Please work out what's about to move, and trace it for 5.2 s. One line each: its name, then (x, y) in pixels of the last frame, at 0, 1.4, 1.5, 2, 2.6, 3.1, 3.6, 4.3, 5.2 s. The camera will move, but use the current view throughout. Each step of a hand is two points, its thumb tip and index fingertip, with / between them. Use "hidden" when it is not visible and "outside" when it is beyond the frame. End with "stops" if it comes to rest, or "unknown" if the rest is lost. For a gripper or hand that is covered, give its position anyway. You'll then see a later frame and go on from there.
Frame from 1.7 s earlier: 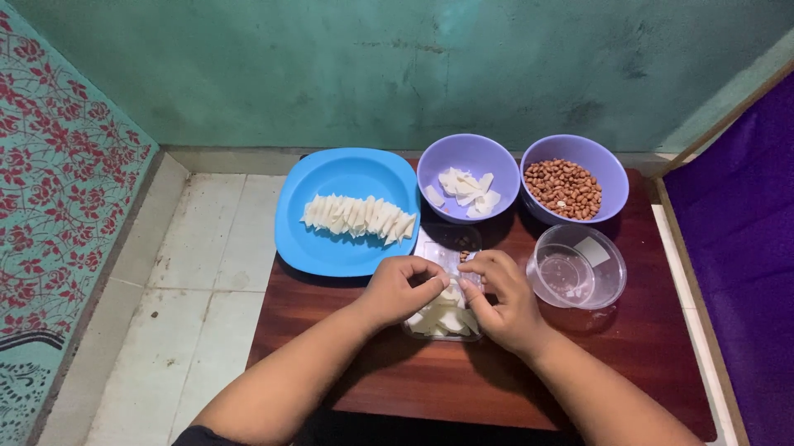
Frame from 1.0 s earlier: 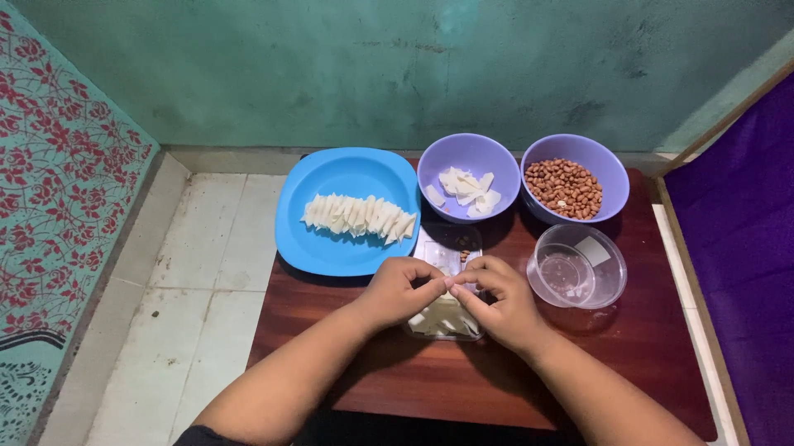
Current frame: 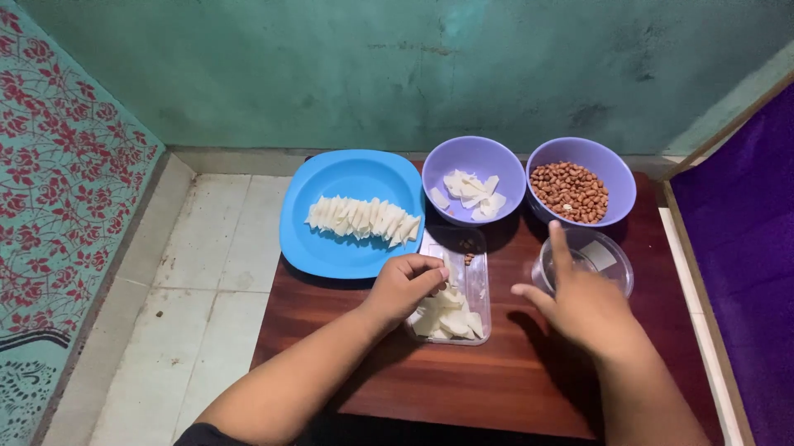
thin white wrapper piece: (445, 269) (457, 278) (459, 280) (459, 287) (459, 287) (456, 273) (454, 280) (374, 210) (375, 212)
left hand: (444, 275)/(449, 272) (452, 280)/(454, 277) (454, 282)/(455, 275) (457, 292)/(449, 280) (450, 291)/(451, 280) (447, 279)/(449, 268) (449, 284)/(450, 275) (369, 223)/(368, 218) (373, 211)/(369, 217)
right hand: (523, 287)/(557, 226) (466, 291)/(464, 280) (466, 289)/(462, 282) (458, 294)/(459, 280) (464, 290)/(459, 283) (465, 286)/(472, 282) (458, 286)/(456, 281) (456, 291)/(453, 270) (469, 279)/(465, 260)

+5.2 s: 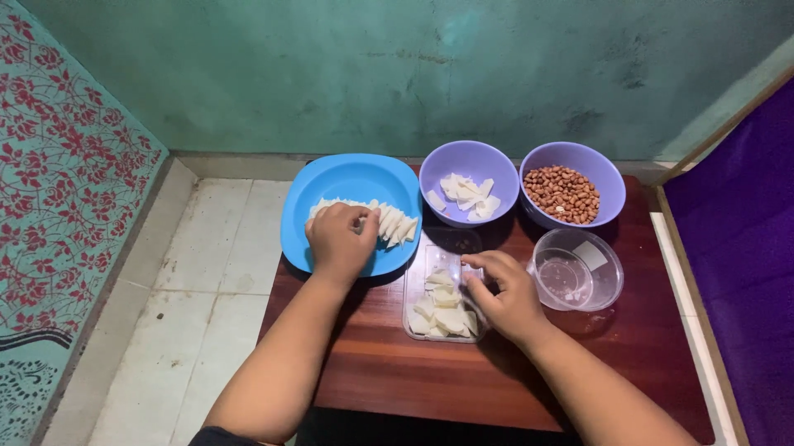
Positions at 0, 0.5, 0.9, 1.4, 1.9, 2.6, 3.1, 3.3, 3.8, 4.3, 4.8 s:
thin white wrapper piece: hidden hidden (447, 272) (455, 278) (462, 285) (446, 265) (442, 259) (446, 264) (449, 265) (455, 279) (448, 271)
left hand: (373, 211)/(370, 218) (429, 262)/(429, 259) (434, 282)/(438, 275) (443, 281)/(445, 282) (466, 292)/(465, 282) (439, 268)/(443, 254) (434, 264)/(436, 250) (437, 267)/(441, 257) (441, 273)/(443, 253) (446, 283)/(455, 269) (446, 287)/(453, 259)
right hand: (467, 278)/(463, 260) (471, 279)/(465, 268) (461, 292)/(458, 280) (470, 280)/(456, 269) (466, 284)/(461, 286) (482, 270)/(471, 256) (468, 273)/(469, 267) (468, 271)/(470, 268) (470, 281)/(471, 278) (457, 287)/(460, 284) (458, 290)/(455, 288)

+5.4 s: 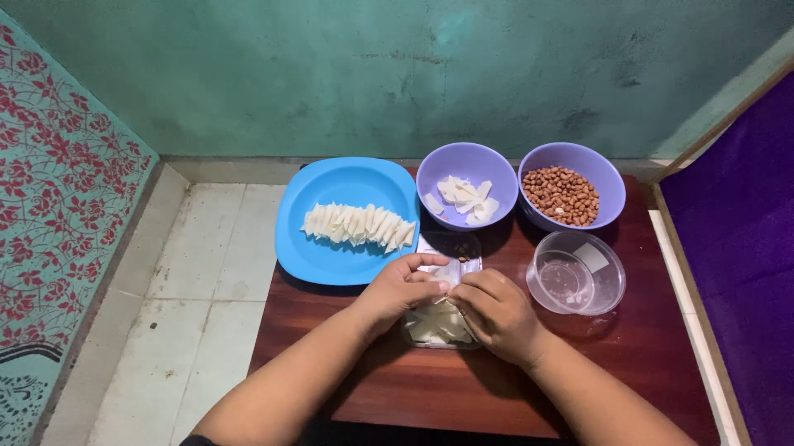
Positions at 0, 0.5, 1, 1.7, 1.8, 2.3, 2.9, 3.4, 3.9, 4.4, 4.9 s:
thin white wrapper piece: (447, 275) (448, 273) (452, 286) (451, 289) stops
left hand: (443, 289)/(443, 262) (444, 289)/(441, 258) (443, 293)/(443, 259) (448, 297)/(447, 259) (451, 305)/(448, 261) (445, 287)/(446, 273) (451, 295)/(451, 285) (444, 290)/(446, 283) (446, 292)/(448, 284) (442, 291)/(443, 287) (437, 293)/(440, 286)

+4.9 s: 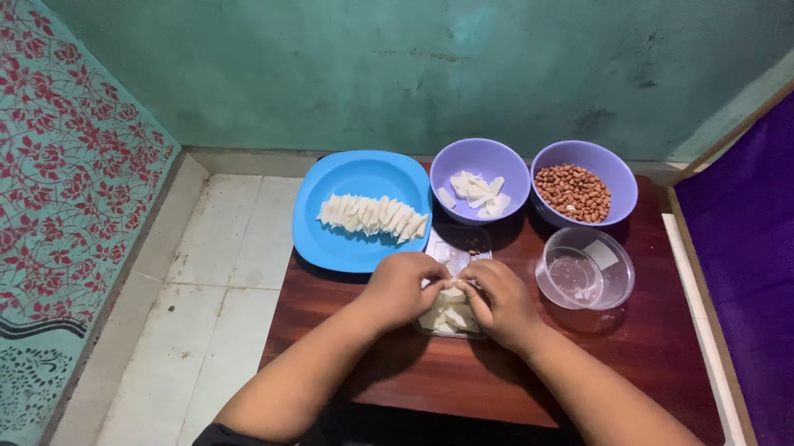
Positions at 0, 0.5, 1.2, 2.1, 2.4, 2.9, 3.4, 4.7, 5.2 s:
thin white wrapper piece: (453, 284) (311, 198) (325, 210) (320, 210) (320, 210) hidden hidden hidden hidden
thin white wrapper piece: hidden (439, 274) (439, 274) (439, 274) (448, 273) (460, 274) (452, 266) (452, 274) (456, 274)
left hand: (443, 285)/(446, 279) (306, 210)/(304, 206) (319, 220)/(318, 221) (432, 282)/(433, 270) (437, 279)/(434, 277) (460, 285)/(453, 285) (442, 277)/(449, 257) (449, 279)/(453, 267) (449, 282)/(454, 271)
right hand: (460, 284)/(461, 278) (460, 283)/(463, 261) (461, 283)/(461, 261) (465, 294)/(461, 282) (466, 290)/(462, 275) (475, 268)/(472, 268) (477, 269)/(473, 259) (465, 284)/(460, 277) (466, 284)/(460, 279)

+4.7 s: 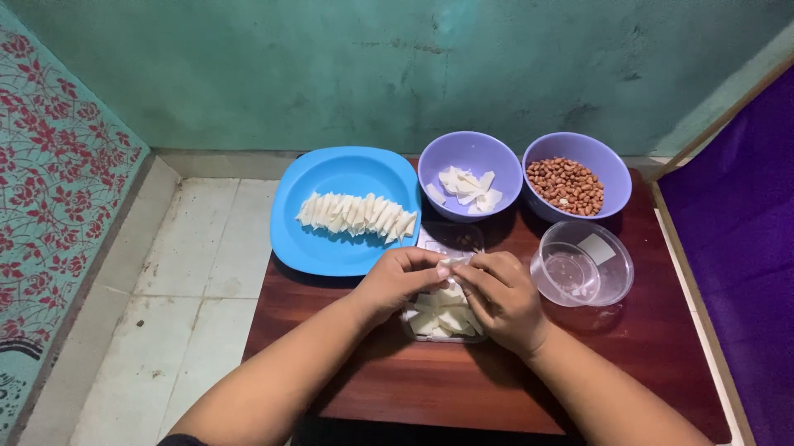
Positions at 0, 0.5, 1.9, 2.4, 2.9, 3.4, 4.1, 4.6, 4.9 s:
left hand: (444, 273)/(447, 262) (443, 277)/(448, 265) (444, 286)/(447, 272) (444, 278)/(449, 274) (444, 277)/(449, 271) (451, 293)/(451, 276) (447, 280)/(450, 274) stops

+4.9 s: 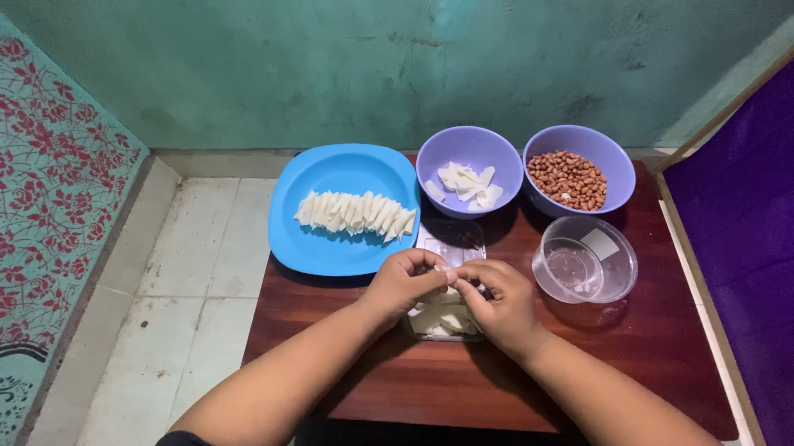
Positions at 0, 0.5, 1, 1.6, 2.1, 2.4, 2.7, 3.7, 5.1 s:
thin white wrapper piece: (447, 271) (450, 272) (450, 282) (446, 285) (306, 200) (311, 208) stops
thin white wrapper piece: hidden hidden hidden hidden hidden hidden hidden (447, 295) (433, 256)
left hand: (450, 278)/(448, 270) (448, 281)/(450, 266) (448, 283)/(451, 275) (440, 285)/(444, 280) (301, 209)/(296, 204) (307, 213)/(307, 211) (312, 212)/(309, 214) (444, 307)/(442, 285) (438, 265)/(437, 263)
right hand: (455, 280)/(454, 273) (456, 277)/(456, 276) (456, 281)/(458, 279) (456, 283)/(457, 280) (451, 285)/(452, 266) (451, 286)/(452, 265) (450, 287)/(452, 266) (465, 297)/(458, 283) (479, 267)/(479, 242)

